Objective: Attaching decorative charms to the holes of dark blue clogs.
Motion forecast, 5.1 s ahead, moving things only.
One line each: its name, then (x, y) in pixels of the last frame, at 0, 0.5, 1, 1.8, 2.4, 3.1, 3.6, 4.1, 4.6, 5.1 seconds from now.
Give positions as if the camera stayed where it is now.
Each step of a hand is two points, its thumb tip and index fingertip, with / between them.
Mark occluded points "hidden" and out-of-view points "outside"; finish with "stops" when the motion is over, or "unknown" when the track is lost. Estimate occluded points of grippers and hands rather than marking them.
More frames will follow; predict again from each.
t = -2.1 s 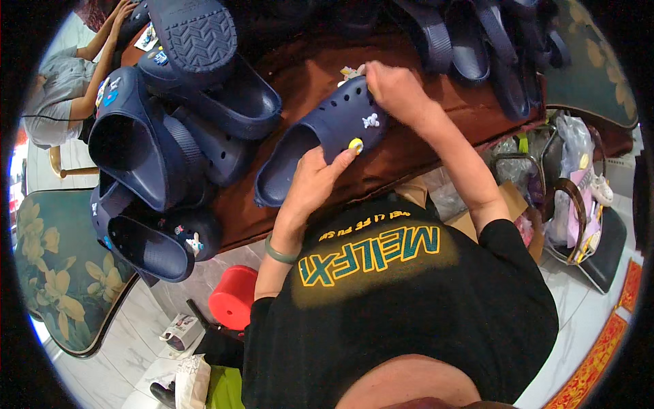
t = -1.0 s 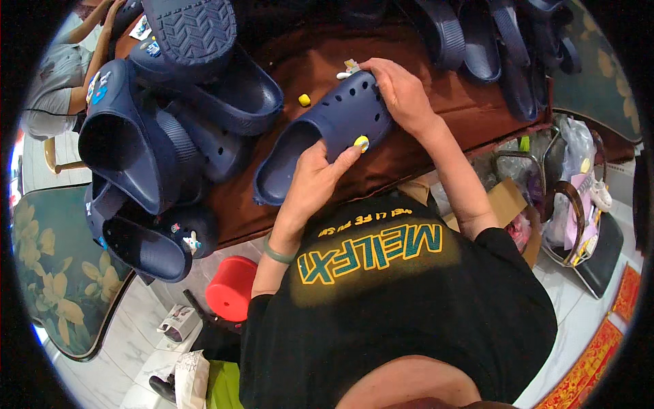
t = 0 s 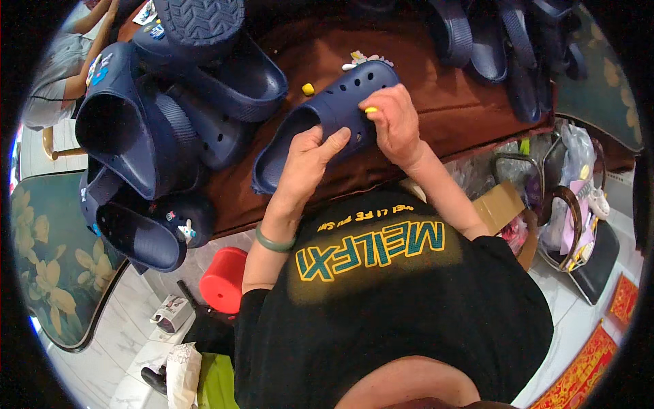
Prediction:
dark blue clog: (325, 121) (335, 145) (333, 145) (322, 157) (322, 150) (324, 153) (331, 153) (337, 149) (341, 137) (326, 115)
white long-eared bunny charm: (357, 61) (357, 63) (377, 65) (355, 119) (349, 118) (352, 118) (360, 121) (364, 119) (358, 107) (333, 83)
round yellow ring charm: (371, 110) (393, 89) (413, 69) stops
small yellow charm: (308, 90) (308, 90) (308, 90) (308, 90) (308, 90) (308, 90) (308, 90) (311, 97) (350, 96) (394, 97)
left hand: (349, 130)/(353, 130) (360, 170)/(363, 156) (357, 171)/(361, 155) (352, 136)/(358, 130) (349, 143)/(353, 141) (353, 139)/(362, 131) (356, 135)/(366, 133) (356, 135)/(362, 145) (346, 125)/(358, 125) (348, 134)/(347, 126)
right hand: (362, 116)/(363, 105) (373, 60)/(365, 44) (377, 75)/(372, 58) (373, 135)/(363, 115) (361, 148)/(356, 117) (366, 134)/(361, 116) (364, 121)/(361, 113) (316, 109)/(301, 99) (385, 68)/(378, 61) (390, 105)/(392, 94)

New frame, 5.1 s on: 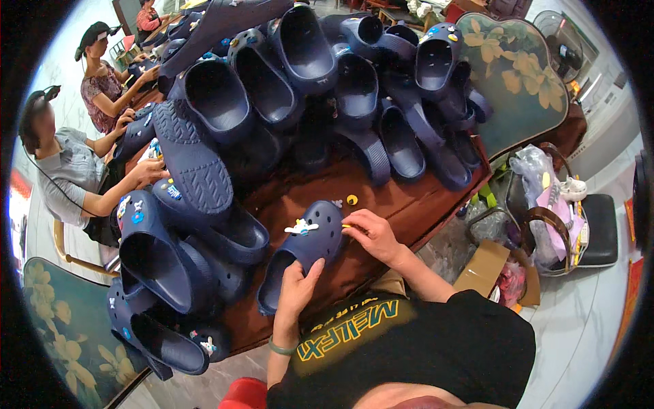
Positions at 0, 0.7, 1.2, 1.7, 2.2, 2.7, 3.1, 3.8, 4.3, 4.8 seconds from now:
small pale gray charm: (338, 202) (338, 202) (338, 202) (338, 202) (338, 202) hidden hidden (334, 236) (349, 214) (339, 226)
small yellow charm: (345, 226) (347, 229) (327, 253) (323, 255) (324, 254) stops
left hand: (321, 262)/(320, 256) (303, 247)/(315, 261) (304, 244)/(315, 262) (323, 258)/(321, 254) stops
right hand: (346, 232)/(344, 224) (351, 234)/(350, 226) (333, 255)/(332, 249) (339, 267)/(331, 257) (340, 264)/(333, 255) (346, 209)/(333, 197) (353, 207)/(349, 197) (339, 239)/(337, 229) (352, 219)/(353, 210) (347, 231)/(344, 222)

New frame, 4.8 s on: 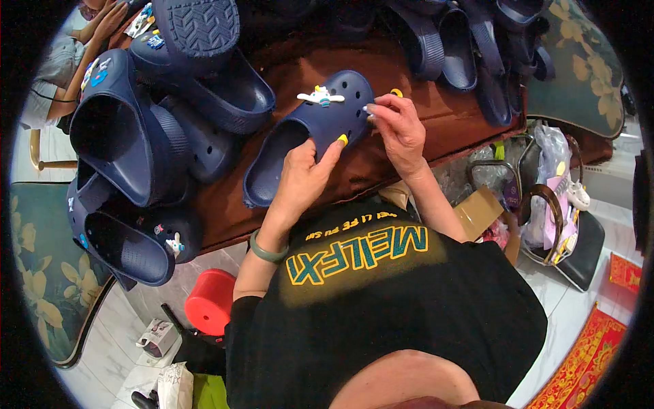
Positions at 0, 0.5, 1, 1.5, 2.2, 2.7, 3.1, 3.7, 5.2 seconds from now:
dark blue clog: (310, 133) (311, 134) (309, 134) (298, 161) (297, 158) (299, 165) stops
white long-eared bunny charm: (321, 96) (322, 96) (319, 97) (312, 132) (316, 126) (315, 137) (314, 133) (311, 135) (310, 131)
small pale gray charm: (368, 109) (359, 113) (356, 112) (347, 157) (349, 152) (350, 161) (347, 157) (347, 158) (347, 152)
round yellow ring charm: (396, 94) (396, 94) (396, 94) (396, 91) (344, 116) (350, 125) (347, 126) (345, 126) (339, 119)
small yellow charm: (343, 140) (345, 139) (341, 141) (321, 181) (324, 176) (326, 185) (322, 180) stops
left hand: (337, 145)/(333, 138) (341, 145)/(331, 151) (336, 148)/(334, 142) (314, 185)/(307, 189) (315, 182)/(311, 183) (319, 188)/(308, 194) (318, 184)/(300, 195) (316, 184)/(298, 195) (318, 180)/(312, 184)
right hand: (370, 120)/(372, 106) (366, 131)/(364, 113) (363, 137)/(356, 117) (397, 99)/(398, 87) (351, 121)/(358, 114) (347, 134)/(332, 121) (343, 131)/(338, 127) (343, 140)/(342, 118) (341, 127)/(342, 115)

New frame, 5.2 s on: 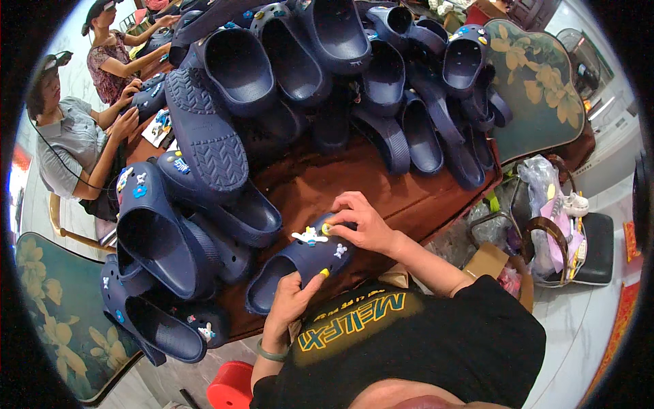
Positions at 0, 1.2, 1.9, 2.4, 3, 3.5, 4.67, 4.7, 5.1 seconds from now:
dark blue clog: (301, 264) (299, 260) (307, 247) (377, 189) (388, 13) (378, 17) stops
dark blue clog: (464, 60) (464, 60) (464, 60) (464, 60) (464, 60) (466, 59) (332, 274) stops
white long-eared bunny charm: (310, 237) (310, 231) (312, 223) (366, 160) hidden hidden hidden hidden hidden
small pale gray charm: (340, 251) (341, 245) (343, 235) (402, 150) hidden hidden hidden hidden hidden
round yellow ring charm: (327, 229) (326, 219) (327, 211) (371, 137) hidden hidden hidden hidden hidden
small yellow charm: (325, 273) (326, 267) (330, 257) (406, 183) hidden hidden hidden hidden hidden
left hand: (321, 275)/(318, 280) (321, 272)/(319, 267) (327, 259)/(327, 254) (383, 275)/(388, 246) (325, 254)/(326, 247) (326, 253)/(327, 246) (309, 265)/(319, 246) (309, 264)/(319, 245) (315, 263)/(319, 249)
right hand: (333, 231)/(332, 222) (337, 210)/(327, 210) (348, 213)/(346, 197) (386, 227)/(390, 198) (405, 14)/(396, 14) (470, 60)/(494, 50) (349, 262)/(329, 234) (347, 264)/(326, 239) (333, 248)/(330, 241)

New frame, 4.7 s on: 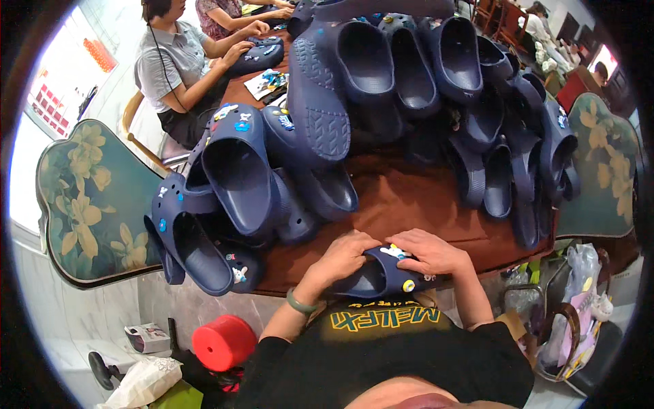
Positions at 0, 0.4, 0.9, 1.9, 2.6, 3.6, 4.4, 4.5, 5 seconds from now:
dark blue clog: (378, 273) (378, 273) (383, 272) (371, 260) (369, 254) (371, 249) (374, 238) (374, 238) (368, 240)
white long-eared bunny charm: (394, 252) (382, 246) (416, 217) (400, 225) (408, 230) (409, 220) (420, 192) (408, 194) (408, 194)
small pale gray charm: (429, 277) (429, 276) (429, 275) (418, 256) hidden hidden (412, 219) stops
round yellow ring charm: (409, 286) (408, 285) (409, 285) (401, 268) (400, 258) (400, 254) (399, 239) stops
left hand: (364, 256)/(379, 243) (368, 258)/(377, 247) (365, 259)/(377, 247) (354, 248)/(363, 237) (354, 244)/(357, 231) (353, 242)/(355, 229) (357, 237)/(343, 219) (360, 248)/(347, 238) (386, 237)/(389, 224)
right hand: (399, 269)/(390, 240) (393, 249)/(392, 243) (426, 209)/(414, 207) (402, 230)/(398, 223) (407, 241)/(404, 224) (407, 228)/(407, 213) (409, 196)/(413, 186) (413, 195)/(422, 178) (399, 223)/(412, 195)

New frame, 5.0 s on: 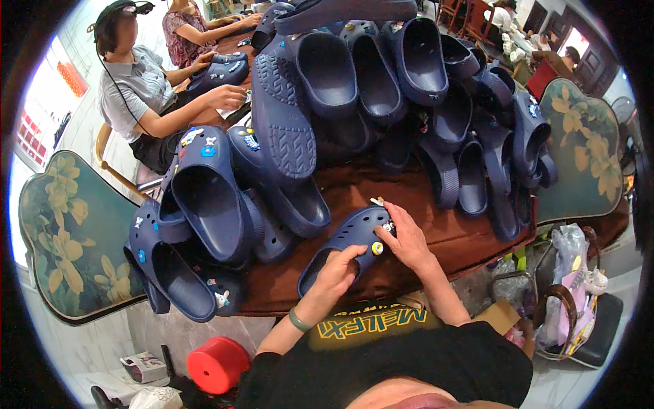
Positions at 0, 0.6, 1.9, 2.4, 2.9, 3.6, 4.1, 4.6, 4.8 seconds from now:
dark blue clog: (347, 251) (348, 249) (350, 249) (350, 247) (350, 248) (358, 239) (355, 243) (344, 270) (344, 269)
small pale gray charm: (388, 227) (387, 229) (393, 227) (390, 225) (390, 228) hidden hidden (401, 219) hidden
round yellow ring charm: (377, 247) (378, 249) (380, 250) (378, 246) (380, 247) (381, 234) (382, 227) (415, 212) hidden
left hand: (364, 247)/(366, 233) (363, 249)/(367, 231) (360, 241)/(369, 231) (358, 237)/(367, 223) (354, 232)/(367, 222) (348, 215)/(366, 210) (360, 242)/(364, 241) (340, 277)/(345, 272) (342, 272)/(344, 269)
right hand: (376, 232)/(387, 202) (383, 234)/(382, 219) (392, 226)/(399, 230) (388, 225)/(394, 220) (391, 230)/(396, 224) (410, 208)/(410, 200) (373, 230)/(370, 223) (406, 216)/(411, 199) (393, 215)/(392, 199)

